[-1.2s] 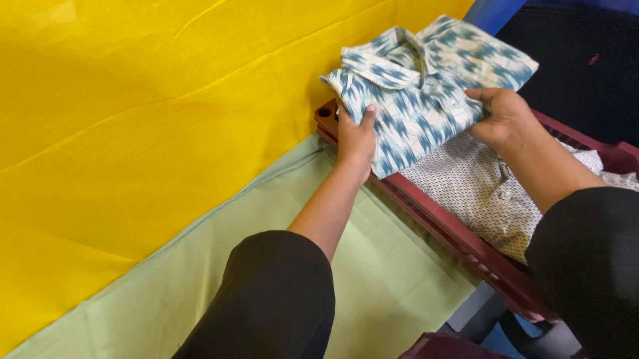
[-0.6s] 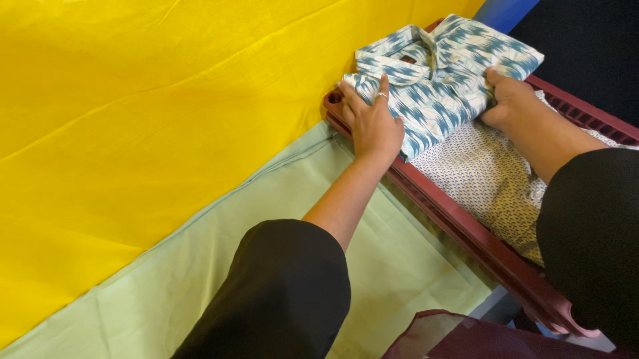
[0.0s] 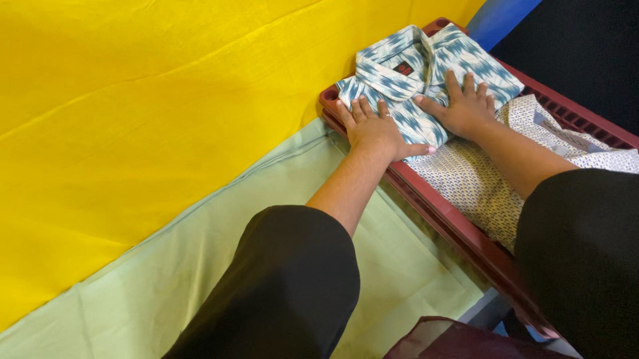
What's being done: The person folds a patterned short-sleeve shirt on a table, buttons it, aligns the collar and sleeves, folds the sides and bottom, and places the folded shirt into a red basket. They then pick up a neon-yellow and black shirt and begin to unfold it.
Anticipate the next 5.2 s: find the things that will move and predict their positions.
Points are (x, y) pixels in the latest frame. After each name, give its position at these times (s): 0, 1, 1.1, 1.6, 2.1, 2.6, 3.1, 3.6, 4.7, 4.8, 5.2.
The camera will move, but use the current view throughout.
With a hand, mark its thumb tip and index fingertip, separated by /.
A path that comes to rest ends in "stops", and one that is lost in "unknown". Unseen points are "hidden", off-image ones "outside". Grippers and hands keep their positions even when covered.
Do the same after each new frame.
teal and white patterned shirt: (427, 85) (446, 92) stops
left hand: (431, 152)/(377, 99) (428, 184)/(406, 143) (427, 209)/(407, 170) (390, 338)/(380, 303) outside outside outside outside outside outside outside/(223, 339)
right hand: (415, 103)/(449, 70) (418, 142)/(427, 106) (426, 159)/(430, 129) (417, 278)/(419, 246) outside outside outside outside outside outside outside

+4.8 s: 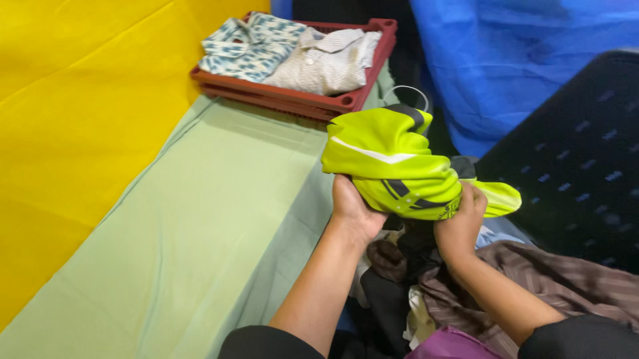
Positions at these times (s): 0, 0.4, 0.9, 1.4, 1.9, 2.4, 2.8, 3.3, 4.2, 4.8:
neon-yellow and black shirt: (401, 168) (261, 214) outside outside outside outside outside outside outside (248, 347)
left hand: (350, 154)/(380, 141) (137, 253)/(161, 222) outside outside outside (110, 358)/(93, 358) (136, 343)/(110, 321) outside/(107, 349) outside outside/(284, 357)
right hand: (439, 202)/(459, 180) (330, 183)/(326, 166) (175, 263)/(140, 245) (204, 288)/(197, 267) (215, 260)/(230, 226) (193, 241)/(190, 237) (161, 273)/(146, 277) (158, 277)/(164, 290) (218, 252)/(224, 247) (237, 203)/(223, 209)

